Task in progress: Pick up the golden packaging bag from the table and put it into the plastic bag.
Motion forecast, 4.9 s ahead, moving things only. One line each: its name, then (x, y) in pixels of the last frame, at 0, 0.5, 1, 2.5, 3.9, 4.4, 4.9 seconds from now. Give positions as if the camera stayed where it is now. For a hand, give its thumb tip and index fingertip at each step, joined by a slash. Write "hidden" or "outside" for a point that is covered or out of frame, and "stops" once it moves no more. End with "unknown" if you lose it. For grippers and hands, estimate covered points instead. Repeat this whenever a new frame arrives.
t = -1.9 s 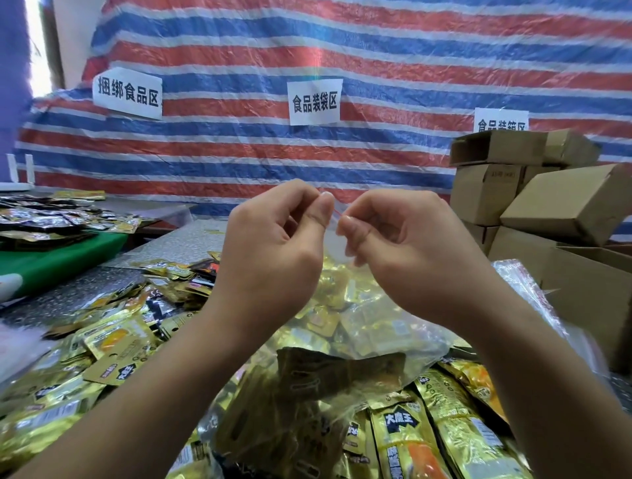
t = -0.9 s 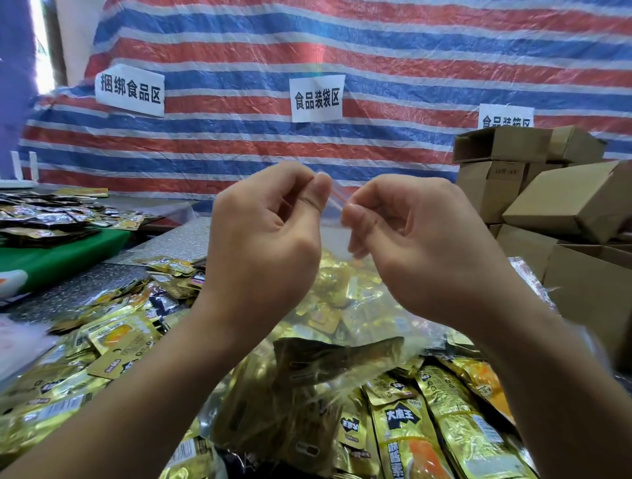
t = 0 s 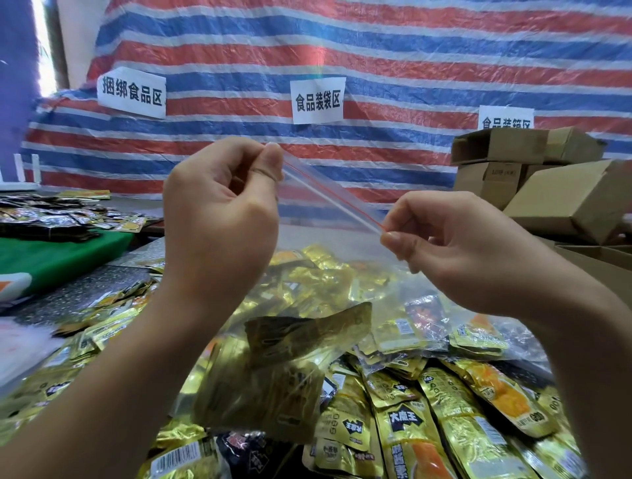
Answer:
clear zip bag of gold snack packets: (306, 316) (300, 316) (294, 320) (333, 343) hidden (281, 296) (274, 290)
left hand: (276, 144)/(280, 184) (267, 142)/(274, 179) (259, 137)/(263, 177) (348, 190)/(352, 227) (336, 179)/(333, 221) (249, 135)/(261, 172) (239, 138)/(249, 173)
right hand: (375, 241)/(384, 250) (383, 244)/(389, 256) (386, 242)/(387, 254) (341, 222)/(342, 242) (352, 225)/(355, 245) (362, 238)/(370, 253) (387, 246)/(396, 263)

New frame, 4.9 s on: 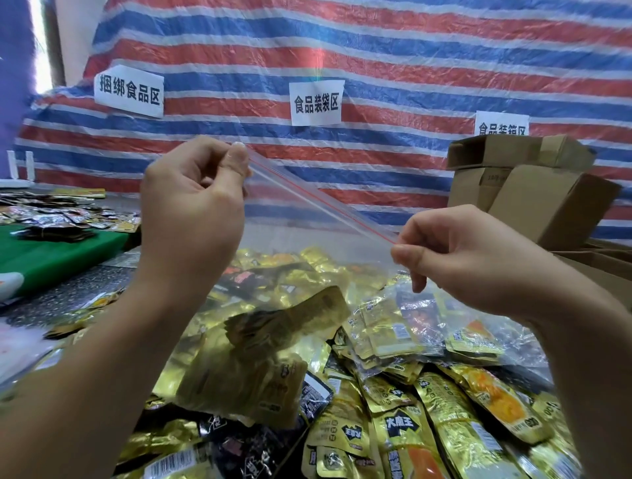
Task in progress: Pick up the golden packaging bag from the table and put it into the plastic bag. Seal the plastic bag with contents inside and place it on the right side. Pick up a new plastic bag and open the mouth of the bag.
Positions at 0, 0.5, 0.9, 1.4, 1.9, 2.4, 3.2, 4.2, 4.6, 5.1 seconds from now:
clear zip bag of gold snack packets: (281, 301) (297, 369) (382, 245) (429, 285) (416, 277) (431, 301) stops
clear zip bag with red seal line: hidden hidden hidden hidden hidden hidden outside outside (264, 358) (364, 361)
left hand: (240, 141)/(250, 176) (328, 200)/(338, 216) (333, 210)/(322, 175) (325, 202)/(326, 182) (326, 211)/(335, 222) (341, 215)/(330, 278) (156, 301)/(138, 342) outside (336, 336)/(346, 314) (373, 428)/(374, 362)
right hand: (386, 251)/(396, 268) (289, 327)/(293, 323) (414, 236)/(406, 240) (479, 284)/(489, 282) (390, 299)/(400, 278) (393, 298)/(398, 278) (348, 367)/(378, 417) (338, 371)/(369, 432) (391, 332)/(354, 370) (407, 341)/(377, 351)

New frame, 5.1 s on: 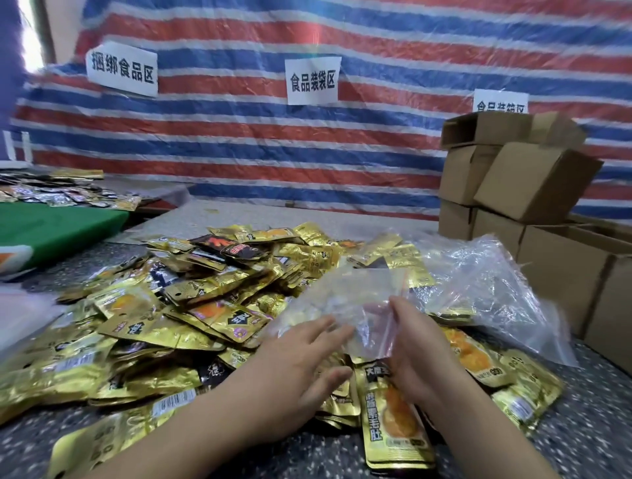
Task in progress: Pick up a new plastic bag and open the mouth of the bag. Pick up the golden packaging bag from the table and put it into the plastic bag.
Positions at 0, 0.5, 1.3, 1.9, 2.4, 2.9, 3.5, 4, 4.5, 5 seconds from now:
clear zip bag with red seal line: (341, 311) (451, 251) (387, 312) (382, 312) (387, 328) (383, 336) (275, 372) (252, 376) (241, 380) (293, 384)
bundle of black snack packets: (267, 368) (267, 368) (267, 368) (267, 368) (267, 368) (267, 368) (267, 368) (267, 368) (286, 334) (367, 282)
left hand: (349, 367)/(354, 317) (330, 316)/(331, 325) (335, 344)/(311, 348) (326, 341)/(316, 356) (304, 309)/(310, 269) (332, 333)/(320, 347) (242, 246)/(221, 300) (243, 248)/(221, 301) (236, 247)/(225, 307) (283, 299)/(243, 332)
right hand: (386, 301)/(359, 311) (355, 285)/(355, 290) (327, 322)/(320, 322) (316, 336)/(318, 342) (381, 302)/(395, 327) (386, 300)/(389, 327) (374, 278)/(333, 291) (297, 345)/(309, 347) (295, 329)/(304, 313) (392, 286)/(384, 284)

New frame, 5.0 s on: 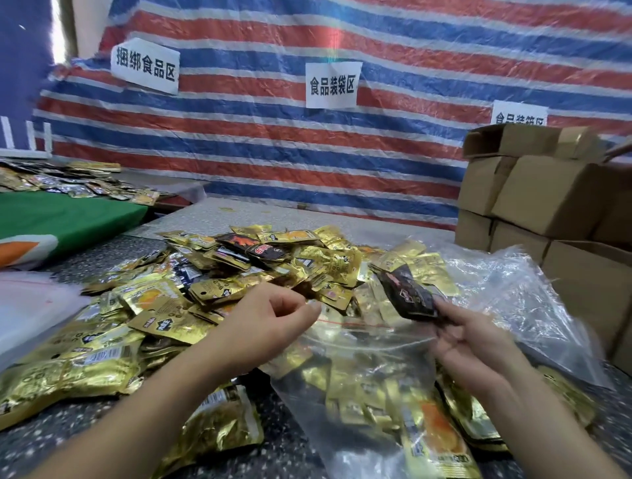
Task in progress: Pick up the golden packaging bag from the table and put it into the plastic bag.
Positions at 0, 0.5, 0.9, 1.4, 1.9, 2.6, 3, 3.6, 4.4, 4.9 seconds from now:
clear zip bag with red seal line: (355, 395) (359, 405) (353, 402) (345, 382) (353, 392) (349, 367) (334, 373) (356, 351) (343, 351) (348, 359)
bundle of black snack packets: (407, 293) (437, 269) (384, 329) (389, 326) (386, 342) (353, 395) (330, 443) (362, 426) (345, 427) (352, 430)
left hand: (325, 305)/(282, 336) (335, 319)/(297, 347) (327, 291)/(300, 327) (321, 301)/(324, 306) (341, 307)/(340, 308) (333, 296)/(345, 301) (311, 277)/(322, 283) (332, 296)/(347, 311) (296, 266)/(317, 274) (317, 277)/(330, 292)
right hand: (430, 299)/(415, 296) (455, 273)/(452, 248) (388, 323)/(378, 291) (394, 317)/(382, 291) (382, 326)/(373, 299) (414, 295)/(398, 285) (359, 352)/(353, 363) (411, 294)/(395, 305) (419, 338)/(449, 364) (394, 414)/(455, 413)

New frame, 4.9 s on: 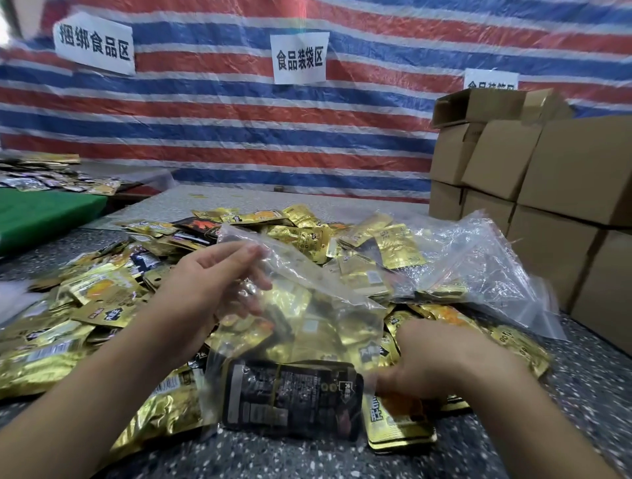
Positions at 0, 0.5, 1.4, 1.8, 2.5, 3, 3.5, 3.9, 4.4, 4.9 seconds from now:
clear zip bag with red seal line: (294, 331) (295, 336) (291, 346) (302, 366) (292, 375) (288, 379) (292, 381) (294, 386) (296, 356) (296, 359)
bundle of black snack packets: (292, 399) (294, 400) (286, 424) (283, 434) (280, 434) (278, 434) (278, 435) (280, 438) (280, 438) (273, 445)
bundle of gold snack packets with orange picture: (395, 403) (399, 402) (423, 272) (422, 225) (361, 263) (338, 294) (337, 317) (322, 339) (300, 364) (301, 374)
left hand: (258, 251)/(273, 265) (260, 255)/(279, 263) (255, 255)/(276, 263) (295, 296)/(309, 306) (289, 284)/(304, 295) (286, 268)/(311, 298) (293, 274)/(313, 301) (302, 278)/(306, 295) (250, 239)/(283, 256) (247, 245)/(268, 257)
right hand: (353, 381)/(413, 374) (355, 383)/(404, 383) (416, 253)/(409, 275) (433, 227)/(414, 221) (371, 272)/(359, 248) (352, 297)/(336, 264) (346, 315)/(321, 272) (327, 315)/(315, 291) (349, 274)/(353, 256) (363, 265)/(366, 257)

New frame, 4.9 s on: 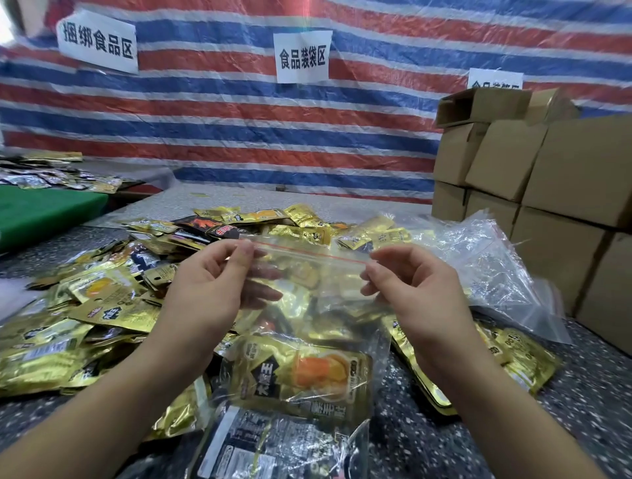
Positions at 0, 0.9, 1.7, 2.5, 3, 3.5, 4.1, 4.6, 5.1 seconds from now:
clear zip bag with red seal line: (296, 360) (305, 352) (302, 355) (304, 357) (299, 358) (291, 359) (303, 335) (339, 285) (327, 283)
bundle of black snack packets: (272, 449) (257, 441) (258, 443) (256, 445) (255, 446) (263, 448) (242, 428) (274, 356) (266, 352)
bundle of gold snack packets with orange picture: (301, 377) (308, 383) (301, 393) (302, 395) (298, 396) (292, 393) (295, 372) (317, 329) (310, 319)
left hand: (247, 243)/(269, 256) (268, 232)/(280, 256) (260, 249)/(273, 265) (264, 247)/(277, 266) (267, 244)/(279, 264) (256, 236)/(271, 261) (267, 192)/(280, 231) (319, 124)/(321, 173) (323, 124)/(323, 171)
right hand: (365, 265)/(369, 257) (273, 238)/(291, 255) (265, 246)/(278, 267) (265, 251)/(280, 278) (261, 250)/(280, 267) (261, 258)/(283, 273) (282, 218)/(286, 245) (325, 159)/(330, 185) (315, 151)/(320, 179)

